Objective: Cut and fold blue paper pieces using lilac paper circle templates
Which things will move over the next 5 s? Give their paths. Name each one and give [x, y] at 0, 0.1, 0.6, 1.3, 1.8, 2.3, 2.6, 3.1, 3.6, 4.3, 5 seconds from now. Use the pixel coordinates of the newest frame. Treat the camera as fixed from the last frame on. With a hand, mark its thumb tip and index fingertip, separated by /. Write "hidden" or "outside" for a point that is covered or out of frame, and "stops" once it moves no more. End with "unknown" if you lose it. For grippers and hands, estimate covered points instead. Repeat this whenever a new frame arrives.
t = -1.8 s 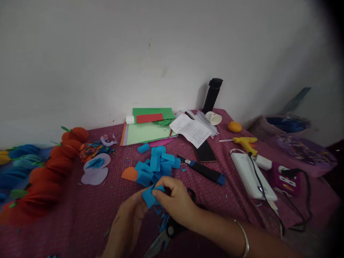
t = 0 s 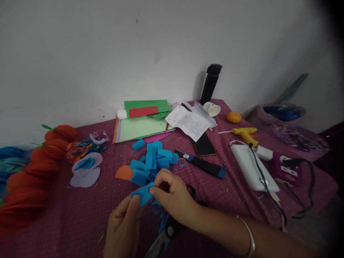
blue paper square, folded: [143, 194] [144, 194] [144, 195] [144, 195] [144, 195] [148, 194] [144, 194] [145, 189] [127, 172] [153, 206] [154, 205]
lilac paper template: hidden hidden hidden hidden hidden hidden hidden hidden [178, 188] [154, 190] [130, 200]
left hand: [143, 194]/[149, 191] [144, 195]/[148, 192] [144, 193]/[148, 191] [143, 192]/[148, 188] [151, 200]/[149, 196] [139, 195]/[150, 208] [146, 200]/[145, 193] [141, 195]/[134, 211] [127, 184]/[129, 192] [147, 199]/[144, 193] [130, 194]/[125, 211]
right hand: [152, 190]/[158, 192] [151, 189]/[158, 192] [151, 190]/[157, 190] [150, 192]/[153, 186] [149, 197]/[150, 198] [151, 193]/[153, 195] [145, 207]/[153, 201] [152, 193]/[156, 200] [172, 176]/[177, 177] [154, 190]/[154, 181] [158, 181]/[157, 178]

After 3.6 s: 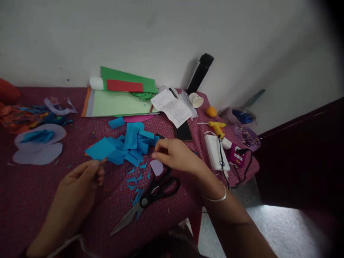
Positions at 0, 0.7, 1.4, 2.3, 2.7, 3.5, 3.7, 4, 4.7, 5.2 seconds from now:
blue paper square, folded: [101, 150] [129, 183] [130, 182] [130, 182] [130, 182] [130, 182] [130, 182] [129, 183] [124, 189] [124, 185]
lilac paper template: [156, 167] [127, 170] [98, 179] hidden hidden [95, 170] stops
folded blue paper piece: hidden [110, 157] [110, 157] [98, 173] [114, 177] [90, 173] [82, 172] [94, 169] [118, 181] hidden
folded blue paper piece: hidden hidden hidden [138, 146] [130, 162] stops
left hand: [101, 162]/[103, 170] [124, 176]/[121, 171] [105, 172]/[97, 188] [99, 177]/[101, 176] [112, 177]/[112, 161] unknown
right hand: [153, 155]/[157, 157] [134, 167]/[134, 159] [137, 159]/[136, 157] [144, 147]/[144, 137] [137, 164]/[136, 166] [142, 172]/[138, 169] [140, 178]/[132, 176] [134, 179]/[129, 181] [132, 177]/[134, 179] [133, 172]/[138, 174]

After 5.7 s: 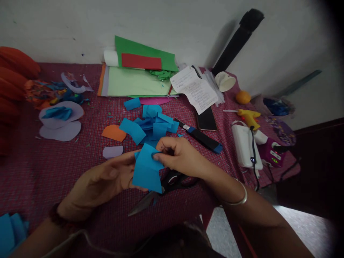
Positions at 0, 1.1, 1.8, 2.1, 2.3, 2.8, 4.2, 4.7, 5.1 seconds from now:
blue paper square, folded: [148, 171] [141, 163] [143, 161] [142, 165] [144, 168] [144, 168] [144, 160] [145, 159] [142, 152]
left hand: [127, 172]/[149, 155] [135, 167]/[138, 161] [138, 164]/[144, 163] [138, 167]/[140, 167] [137, 169]/[139, 175] [134, 168]/[139, 171] [135, 164]/[141, 161] [134, 165]/[142, 161] [112, 145]/[127, 162]
right hand: [153, 157]/[160, 159] [148, 166]/[150, 163] [148, 164]/[148, 161] [147, 166]/[150, 167] [149, 163]/[149, 159] [158, 142]/[156, 145] [145, 162]/[143, 160] [147, 159]/[145, 161] [144, 154]/[152, 154]

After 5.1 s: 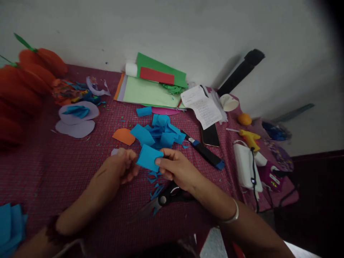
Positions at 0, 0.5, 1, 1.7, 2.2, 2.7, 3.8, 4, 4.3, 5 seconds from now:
blue paper square, folded: [149, 158] [146, 169] [144, 160] [144, 161] [156, 152] [150, 160] [135, 173] [134, 172] [134, 171] [130, 174]
left hand: [125, 148]/[136, 166] [143, 164]/[133, 172] [136, 162]/[138, 166] [143, 164]/[145, 165] [146, 160]/[144, 171] [149, 167]/[148, 178] [129, 175]/[130, 181] [130, 175]/[129, 181] [132, 174]/[134, 173] [131, 174]/[136, 176]
right hand: [154, 160]/[159, 162] [149, 163]/[154, 168] [152, 161]/[151, 164] [151, 162]/[149, 165] [156, 159]/[161, 157] [147, 170]/[150, 166] [144, 173]/[147, 176] [142, 172]/[143, 173] [143, 173]/[145, 175] [137, 178]/[132, 163]

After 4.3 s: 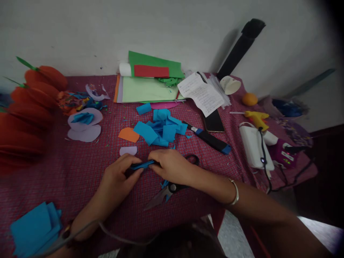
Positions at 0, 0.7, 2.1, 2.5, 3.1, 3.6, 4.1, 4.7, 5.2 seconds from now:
blue paper square, folded: [142, 165] [139, 167] [160, 144] [162, 139] [160, 144] [154, 155] stops
lilac paper template: [128, 150] [128, 150] [131, 152] [149, 153] [148, 152] [154, 164] [153, 161] [156, 159] [155, 158]
left hand: [141, 168]/[143, 166] [140, 168]/[144, 169] [130, 152]/[132, 156] [149, 155]/[149, 157] [142, 152]/[139, 155] [149, 161]/[149, 169] [148, 159]/[149, 164] [152, 153]/[150, 151] [151, 152]/[148, 161]
right hand: [151, 165]/[153, 167] [146, 170]/[140, 158] [165, 146]/[168, 148] [166, 143]/[168, 144] [164, 148]/[166, 150] [160, 157]/[158, 160] [155, 158]/[156, 153] [157, 155]/[162, 157] [155, 153]/[160, 155]

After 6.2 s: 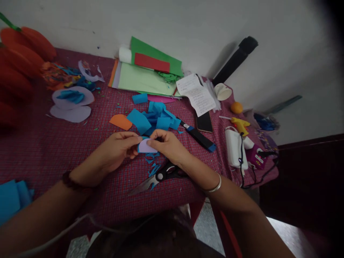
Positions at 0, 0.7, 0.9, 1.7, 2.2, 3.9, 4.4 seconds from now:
blue paper square, folded: [144, 145] [144, 143] [143, 146] [145, 147] [146, 142] [134, 144] [104, 147]
lilac paper template: [147, 146] [147, 146] [147, 146] [146, 146] [147, 146] [138, 149] [108, 149]
left hand: [144, 140]/[139, 146] [144, 139]/[140, 145] [145, 140]/[141, 144] [147, 141]/[142, 143] [149, 141]/[142, 144] [141, 151]/[135, 154] [121, 151]/[118, 150]
right hand: [146, 142]/[152, 144] [146, 142]/[152, 144] [146, 142]/[152, 144] [147, 142]/[151, 144] [147, 142]/[152, 143] [171, 157]/[166, 155] [185, 173]/[168, 166]

